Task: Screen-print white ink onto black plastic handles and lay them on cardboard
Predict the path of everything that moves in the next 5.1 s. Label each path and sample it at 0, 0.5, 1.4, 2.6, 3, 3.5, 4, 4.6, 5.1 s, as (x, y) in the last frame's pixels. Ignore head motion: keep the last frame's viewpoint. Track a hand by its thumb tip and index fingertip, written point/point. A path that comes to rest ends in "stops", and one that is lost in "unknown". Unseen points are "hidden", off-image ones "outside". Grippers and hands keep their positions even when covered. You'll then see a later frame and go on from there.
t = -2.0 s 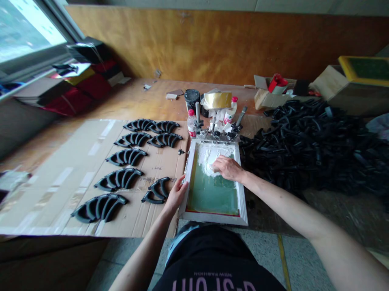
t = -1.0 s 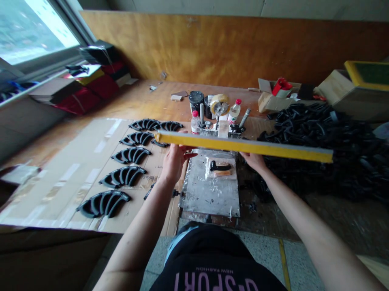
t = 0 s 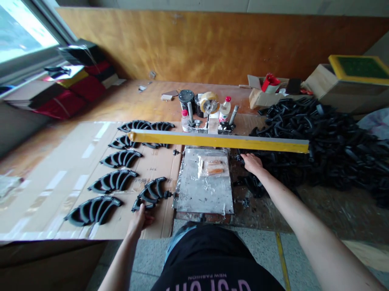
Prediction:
screen printing frame with green mesh: (218, 142) (218, 142) (209, 173) (207, 182) (210, 169) (202, 136) stops
small ink-covered squeegee: (213, 125) (213, 125) (213, 125) (204, 156) (209, 128) stops
bunch of nested black handles: (153, 190) (153, 190) (153, 190) (153, 190) (153, 190) (153, 190) (146, 193) (160, 162) (156, 156)
curved black plastic handle: (143, 205) (144, 197) (138, 205) (138, 205) (138, 205) (138, 205) (138, 205) (149, 169) (146, 161)
curved black plastic handle: (241, 159) (252, 156) hidden hidden hidden (193, 171) (131, 220) (142, 173) (140, 163)
left hand: (146, 205)/(150, 213) (155, 187)/(154, 197) (166, 157)/(178, 157) (181, 177)/(181, 172) (160, 152)/(175, 153) (182, 174)/(194, 178) (136, 216)/(146, 221) (148, 173)/(152, 178) (149, 169)/(147, 169)
right hand: (247, 163)/(242, 158) (247, 157)/(245, 150) unknown

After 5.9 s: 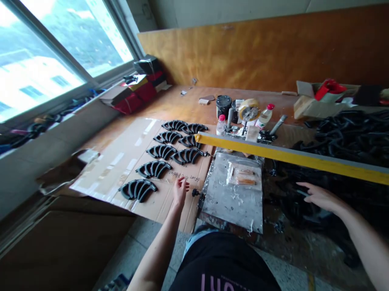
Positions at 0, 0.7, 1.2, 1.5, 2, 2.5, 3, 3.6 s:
screen printing frame with green mesh: (280, 154) (280, 154) (282, 152) (255, 185) (237, 189) (237, 189) (238, 191) (263, 153)
small ink-covered squeegee: (252, 134) (252, 134) (252, 134) (252, 134) (249, 151) (246, 178) (245, 157) (253, 138)
curved black plastic handle: hidden (242, 175) (234, 175) hidden hidden hidden hidden (243, 174)
left hand: (186, 179)/(185, 179) (190, 175)/(191, 174) (207, 138)/(218, 141) (204, 157)/(214, 158) (211, 183)/(210, 174) (211, 183)/(210, 176) (211, 182)/(210, 174) (218, 156)/(224, 159)

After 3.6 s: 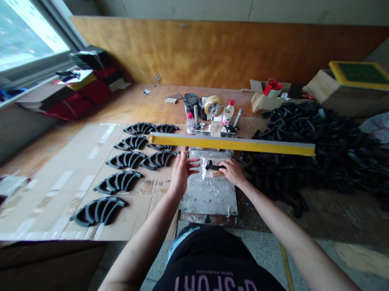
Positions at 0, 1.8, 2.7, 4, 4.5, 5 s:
screen printing frame with green mesh: (230, 145) (223, 159) (212, 181) (217, 173) (218, 142) (218, 142)
curved black plastic handle: (215, 167) hidden (164, 192) stops
curved black plastic handle: hidden hidden hidden hidden (200, 178) (158, 197)
left hand: (187, 154)/(194, 155) (170, 148)/(182, 147) (187, 179)/(184, 171) (174, 160)/(183, 159) (199, 176)/(203, 180) (160, 197)/(160, 212)
right hand: (219, 171)/(218, 167) (210, 174)/(209, 167) (221, 147)/(221, 132) (238, 140)/(234, 135) (209, 182)/(206, 180) (249, 188)/(244, 184)

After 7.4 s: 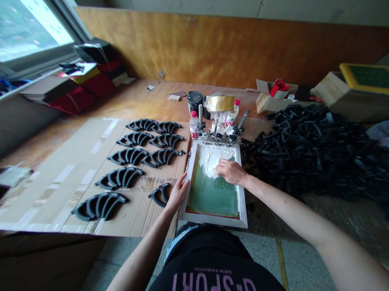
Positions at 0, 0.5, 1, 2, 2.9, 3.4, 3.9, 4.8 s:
screen printing frame with green mesh: (214, 183) (215, 183) (231, 152) (212, 146) (217, 181) (231, 157) (223, 175) (214, 182)
small ink-covered squeegee: (216, 170) (218, 165) (224, 134) (224, 134) (224, 134) (224, 134) (224, 134) (217, 166)
curved black plastic handle: hidden hidden (220, 169) (153, 199) (148, 199) stops
curved black plastic handle: hidden hidden hidden (254, 171) (228, 174) (212, 175) hidden hidden
left hand: (190, 180)/(187, 173) (189, 180)/(186, 174) (176, 139)/(188, 141) (154, 202)/(156, 213) (178, 163)/(188, 167) (173, 145)/(186, 145) (176, 158)/(186, 161) (190, 180)/(188, 173)
right hand: (222, 170)/(219, 172) (217, 167)/(214, 165) (243, 149)/(244, 147) (254, 175)/(257, 165) unknown

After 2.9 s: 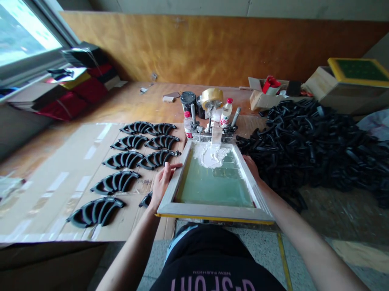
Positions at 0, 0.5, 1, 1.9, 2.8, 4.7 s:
screen printing frame with green mesh: (213, 179) (226, 155) (219, 174) (211, 181) (226, 149) (216, 175)
small ink-covered squeegee: (216, 137) (216, 137) (216, 137) (209, 165) (208, 132) (208, 132)
curved black plastic handle: (222, 172) (206, 175) hidden hidden (136, 207) (136, 207)
left hand: (170, 164)/(181, 167) (163, 146)/(178, 146) (167, 159)/(179, 162) (185, 180)/(183, 174) (168, 138)/(178, 137) (172, 158)/(182, 159)

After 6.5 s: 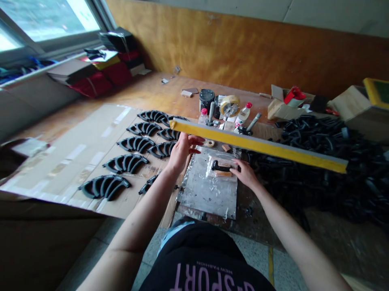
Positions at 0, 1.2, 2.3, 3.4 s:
screen printing frame with green mesh: (252, 144) (234, 143) (234, 143) (223, 182)
curved black plastic handle: hidden (165, 165) (174, 161) (174, 161)
curved black plastic handle: (154, 179) (160, 166) (167, 162) (167, 162)
curved black plastic handle: (150, 184) (153, 168) (161, 163) (161, 163)
curved black plastic handle: (144, 189) (146, 171) (156, 165) (156, 165)
curved black plastic handle: (222, 167) (138, 174) (151, 167) (151, 167)
right hand: (235, 167)/(233, 161) (161, 179)/(167, 173) (258, 181)/(261, 169) (253, 160)/(251, 159)

